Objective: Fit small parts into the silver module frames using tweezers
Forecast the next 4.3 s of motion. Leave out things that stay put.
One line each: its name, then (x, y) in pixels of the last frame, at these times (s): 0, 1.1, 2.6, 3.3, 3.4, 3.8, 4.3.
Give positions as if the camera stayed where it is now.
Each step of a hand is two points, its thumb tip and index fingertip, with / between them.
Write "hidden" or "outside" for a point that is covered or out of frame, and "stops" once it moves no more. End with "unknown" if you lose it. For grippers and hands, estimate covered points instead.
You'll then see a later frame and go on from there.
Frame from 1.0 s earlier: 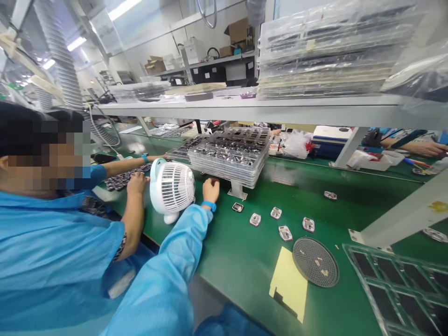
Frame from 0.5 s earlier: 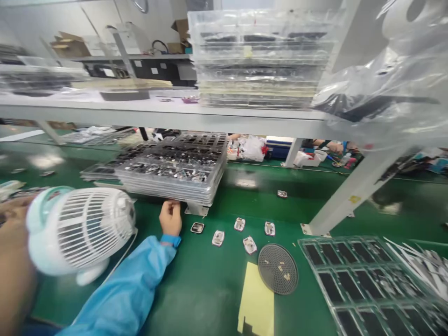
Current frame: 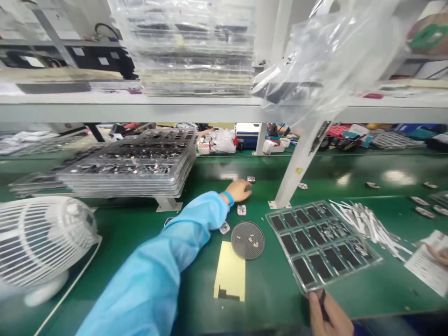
black tweezers: hidden (272, 289) (261, 268) (257, 268) stops
silver module frame: (251, 178) (226, 249) (229, 266) stops
left hand: (251, 194)/(251, 190) (233, 259)/(234, 241) (234, 263)/(230, 257) stops

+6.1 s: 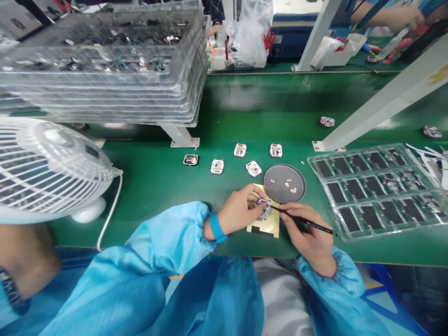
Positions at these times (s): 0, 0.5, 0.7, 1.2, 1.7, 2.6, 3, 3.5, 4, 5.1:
black tweezers: (301, 219) (305, 216) (305, 220) (300, 227) (300, 227) (300, 227) (300, 227) (301, 224) (303, 230) (302, 230)
right hand: (283, 218)/(288, 214) (286, 215)/(291, 212) (286, 217)/(291, 215) (283, 223)/(284, 221) (283, 223)/(284, 219) (283, 223)/(284, 219) (284, 222)/(285, 219) (284, 222)/(286, 217) (286, 223)/(285, 222) (285, 224)/(284, 223)

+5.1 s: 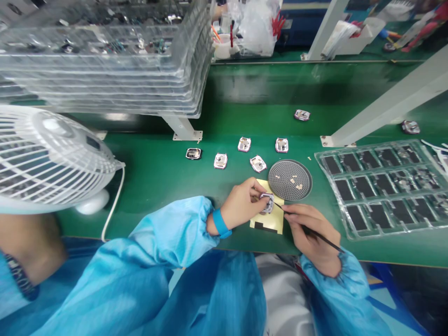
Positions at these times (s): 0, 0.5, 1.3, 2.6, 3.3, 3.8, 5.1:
black tweezers: (308, 228) (307, 228) (308, 210) (316, 222) (338, 230) outside (302, 211)
silver module frame: (267, 203) (266, 204) (267, 203) (268, 204) (276, 217) (277, 217) (273, 201)
left hand: (271, 200)/(263, 195) (271, 200)/(264, 195) (272, 200)/(265, 196) (273, 195)/(271, 195) (284, 219)/(285, 203) (289, 221)/(280, 211) (271, 193)/(277, 190)
right hand: (290, 220)/(290, 220) (289, 220)/(289, 219) (290, 214)/(296, 208) (296, 221)/(304, 218) (311, 223)/(325, 226) (445, 203)/(408, 197) (282, 210)/(292, 206)

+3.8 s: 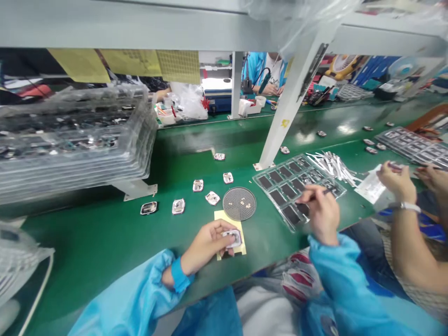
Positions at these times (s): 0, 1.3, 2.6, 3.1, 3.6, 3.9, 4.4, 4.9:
black tweezers: (318, 195) (247, 225) (240, 221) (243, 222) (244, 231) (241, 230) (249, 201) (271, 209)
silver module frame: (232, 239) (207, 232) (226, 229) (228, 229) (221, 232) (220, 231) (195, 187) (178, 185)
silver module frame: (220, 156) (220, 156) (220, 156) (220, 156) (220, 156) (220, 156) (220, 156) (196, 163)
left hand: (238, 237)/(235, 232) (220, 220)/(229, 216) (233, 233)/(235, 220) (230, 231)/(233, 223) (228, 233)/(233, 225) (225, 232)/(232, 224) (198, 188)/(199, 180) (207, 168)/(200, 164)
right hand: (313, 189)/(302, 191) (233, 231)/(242, 224) (228, 231)/(231, 227) (229, 227)/(233, 225) (234, 232)/(231, 229) (234, 231)/(230, 228) (245, 205)/(243, 204) (262, 213)/(263, 217)

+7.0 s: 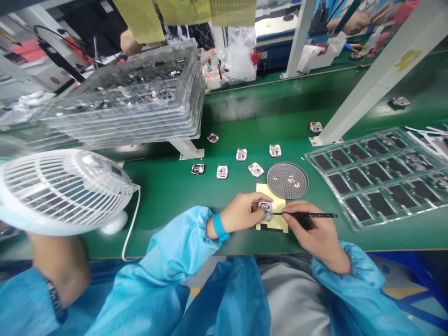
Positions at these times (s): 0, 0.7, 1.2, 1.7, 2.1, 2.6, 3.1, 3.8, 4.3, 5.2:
black tweezers: (305, 215) (349, 209) (446, 156) (364, 180) (294, 201) (294, 200) (292, 197) (289, 198) (314, 200) (323, 236)
left hand: (262, 212)/(272, 203) (269, 208)/(266, 197) (274, 206)/(269, 202) (270, 195)/(276, 197) (269, 212)/(277, 194) (275, 215)/(277, 195) (277, 212)/(278, 193) (274, 207)/(277, 193) (274, 207)/(272, 199) (272, 205)/(273, 201)
right hand: (286, 216)/(286, 212) (355, 203)/(341, 211) (414, 153)/(431, 164) unknown

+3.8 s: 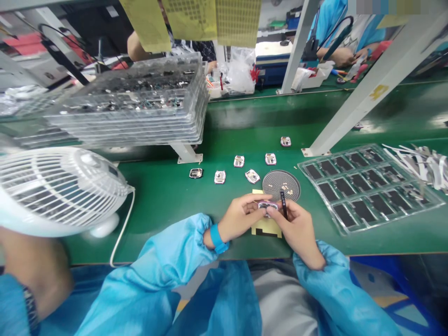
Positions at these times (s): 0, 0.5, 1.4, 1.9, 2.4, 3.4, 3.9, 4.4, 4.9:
black tweezers: (283, 203) (306, 205) (313, 238) (314, 236) (311, 230) (286, 205) (282, 203) (284, 207) (287, 209)
right hand: (268, 209)/(272, 208) (299, 206)/(289, 207) (293, 237)/(296, 230) (293, 233)/(297, 228) (291, 226)/(296, 224) (269, 206)/(271, 207) (265, 209)/(271, 215) (270, 208)/(271, 200) (276, 208)/(275, 207)

